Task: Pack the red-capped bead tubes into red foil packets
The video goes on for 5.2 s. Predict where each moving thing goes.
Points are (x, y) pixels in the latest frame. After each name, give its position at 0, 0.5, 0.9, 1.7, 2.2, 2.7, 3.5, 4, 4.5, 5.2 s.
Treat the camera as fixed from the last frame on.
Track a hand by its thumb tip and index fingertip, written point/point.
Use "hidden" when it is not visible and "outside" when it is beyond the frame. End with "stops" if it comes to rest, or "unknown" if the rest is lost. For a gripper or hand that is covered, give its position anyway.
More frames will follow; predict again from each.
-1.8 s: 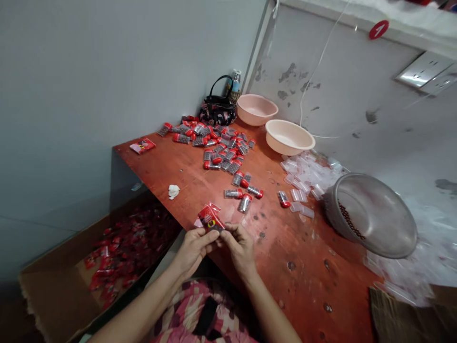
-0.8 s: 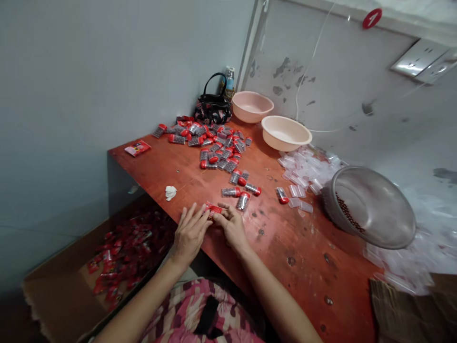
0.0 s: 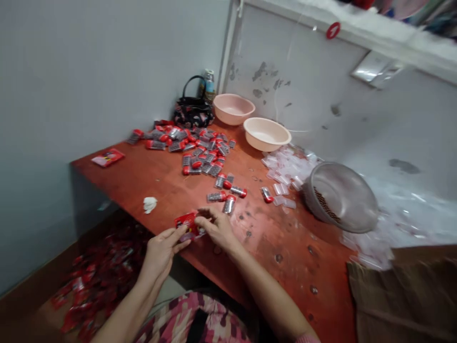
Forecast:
red foil packet: (187, 225) (182, 226) (183, 223) (193, 219) (197, 219) (196, 220) (194, 220) (184, 226) (177, 228) hidden
red-capped bead tube: (267, 194) (267, 196) (248, 203) (203, 233) (203, 237) (202, 237) (200, 237) (191, 244) (186, 246) hidden
left hand: (184, 228)/(185, 229) (182, 227)/(183, 223) (184, 224)/(184, 223) (194, 224)/(198, 223) (200, 228)/(203, 233) (201, 231)/(204, 237) (195, 231)/(198, 234) (190, 234)/(195, 238) (178, 237)/(186, 238) (153, 246)/(156, 234)
right hand: (201, 217)/(200, 209) (272, 194)/(264, 189) (248, 211)/(245, 214) (204, 244)/(203, 247) (204, 241)/(203, 248) (203, 240)/(203, 248) (201, 241)/(200, 248) (200, 247)/(199, 241) (195, 249)/(199, 247) (209, 229)/(211, 231)

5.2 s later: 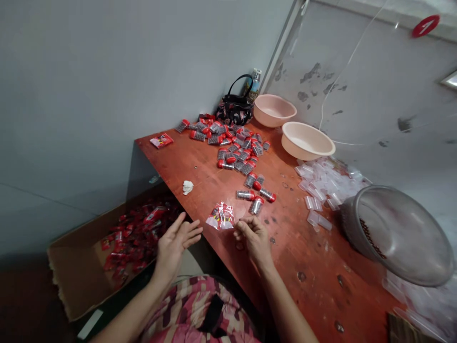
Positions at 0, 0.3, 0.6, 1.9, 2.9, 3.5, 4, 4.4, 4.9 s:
red foil packet: (222, 215) (228, 215) (233, 210) (218, 208) (228, 210) (223, 216) hidden hidden hidden
red-capped bead tube: (256, 206) (256, 206) (256, 206) (229, 229) (230, 229) (226, 228) hidden hidden hidden
left hand: (189, 222)/(191, 213) (228, 223)/(231, 213) (226, 224)/(232, 215) (220, 208)/(219, 209) (231, 220)/(232, 223) (227, 227)/(229, 230) (217, 225)/(215, 211) (222, 219)/(225, 212) (223, 222)/(224, 211)
right hand: (239, 222)/(239, 224) (239, 226)/(238, 231) (238, 216)/(240, 210) (231, 236)/(230, 230) (233, 230)/(231, 228) (228, 231)/(232, 229) (235, 224)/(234, 226) (234, 220)/(232, 220) (230, 215)/(233, 208)

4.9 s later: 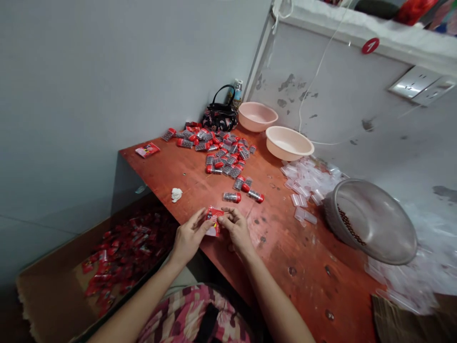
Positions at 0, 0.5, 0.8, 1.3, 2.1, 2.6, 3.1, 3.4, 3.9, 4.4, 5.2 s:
red foil packet: (214, 221) (204, 220) (196, 213) (205, 211) (212, 212) (212, 213) (211, 212) (211, 214) (212, 213) (212, 217) (211, 217)
red-capped bead tube: (231, 197) (234, 194) (233, 197) (217, 225) (218, 231) (218, 231) (217, 230) (217, 230) (217, 230) (219, 236) (217, 232)
left hand: (212, 225)/(213, 214) (207, 219)/(205, 226) (195, 212)/(195, 212) (206, 211)/(206, 210) (216, 219)/(217, 221) (218, 221)/(220, 223) (217, 220)/(219, 221) (217, 221)/(219, 224) (214, 222)/(218, 224) (215, 226)/(221, 228) (216, 224)/(219, 224)
right hand: (219, 218)/(222, 211) (229, 190)/(237, 188) (231, 203)/(234, 192) (215, 236)/(225, 217) (216, 236)/(227, 214) (216, 237)/(226, 212) (217, 234)/(225, 215) (216, 234)/(225, 216) (216, 233)/(224, 216) (219, 233)/(226, 217) (215, 237)/(223, 218)

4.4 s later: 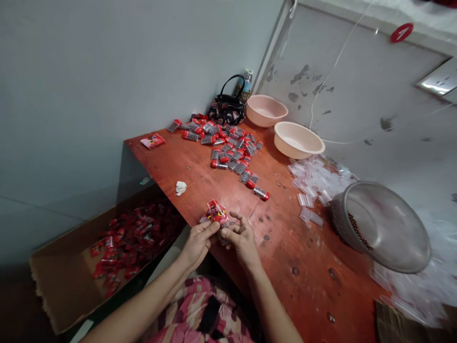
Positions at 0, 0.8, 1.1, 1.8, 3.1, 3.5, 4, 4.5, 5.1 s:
red foil packet: (217, 213) (216, 213) (216, 214) (210, 212) (174, 213) hidden hidden hidden hidden
red-capped bead tube: (224, 233) (221, 229) (221, 230) (217, 227) (182, 218) hidden hidden hidden hidden
red-capped bead tube: (261, 193) (261, 193) (261, 193) (261, 193) (261, 193) (261, 193) (261, 193) (261, 193) (247, 215)
left hand: (220, 223)/(225, 226) (220, 221)/(223, 220) (218, 225)/(225, 228) (215, 219)/(218, 222) (178, 224)/(189, 220) (213, 223)/(214, 209) (215, 220)/(217, 205) (212, 220)/(212, 224) (209, 214)/(209, 215)
right hand: (223, 230)/(230, 214) (220, 234)/(228, 214) (221, 232)/(229, 219) (221, 236)/(225, 228) (212, 234)/(222, 226) (224, 228)/(224, 232) (226, 211)/(231, 203) (237, 198)/(239, 193) (257, 205)/(259, 200)

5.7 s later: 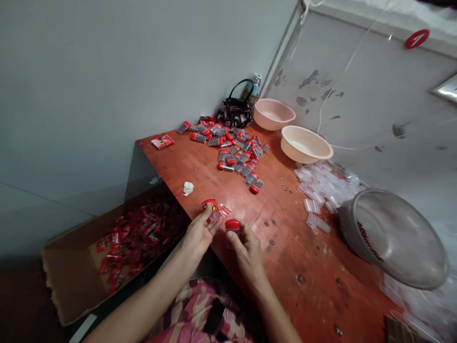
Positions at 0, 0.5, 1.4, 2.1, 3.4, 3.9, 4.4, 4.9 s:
red foil packet: (211, 211) (220, 210) (229, 211) (220, 209) hidden hidden hidden hidden
red foil packet: (224, 212) hidden hidden hidden (228, 210) (222, 217) (211, 217) (212, 211)
red-capped bead tube: (256, 187) (256, 187) (256, 187) (256, 187) (256, 187) (256, 187) (258, 188) (230, 224)
left hand: (212, 209)/(210, 208) (222, 209)/(223, 212) (230, 221)/(232, 223) (223, 217)/(226, 220) (221, 220)/(222, 207) (221, 219)/(225, 220) (212, 214)/(212, 217) (209, 206)/(209, 205)
right hand: (233, 232)/(232, 223) (227, 232)/(234, 217) (229, 229)/(239, 213) (229, 238)/(233, 227) (231, 213)/(236, 204) (226, 210)/(227, 204) (263, 190)/(258, 186) (235, 228)/(231, 222)

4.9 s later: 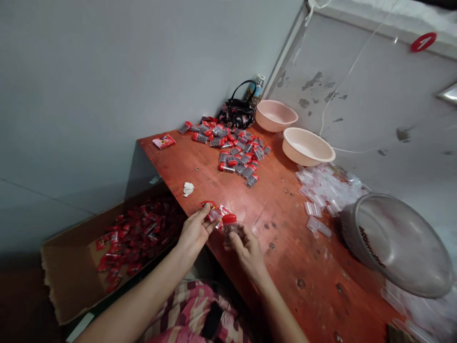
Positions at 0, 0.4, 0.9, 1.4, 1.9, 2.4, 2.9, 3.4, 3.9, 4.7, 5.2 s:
red foil packet: (211, 212) (216, 209) (222, 209) (223, 206) (223, 210) (225, 218) (219, 205) (223, 205) (219, 207) (224, 208) (224, 213)
red-capped bead tube: (230, 227) (227, 226) (227, 227) (228, 225) (222, 230) (222, 238) (224, 226) (227, 227) (225, 227) (228, 229) (228, 232)
left hand: (209, 207)/(209, 207) (217, 206)/(217, 207) (226, 214)/(228, 213) (225, 216)/(227, 219) (225, 222)/(225, 228) (226, 225)/(227, 231) (220, 212)/(224, 216) (225, 216)/(227, 220) (224, 215)/(226, 216) (227, 220)/(227, 224) (225, 221)/(233, 231)
right hand: (235, 231)/(231, 225) (228, 237)/(228, 226) (228, 235)/(230, 222) (230, 231)/(232, 222) (233, 224)/(233, 222) (238, 206)/(240, 200) (226, 234)/(227, 229) (228, 233)/(230, 231) (227, 236)/(229, 235) (231, 236)/(232, 235) (230, 238)/(232, 241)

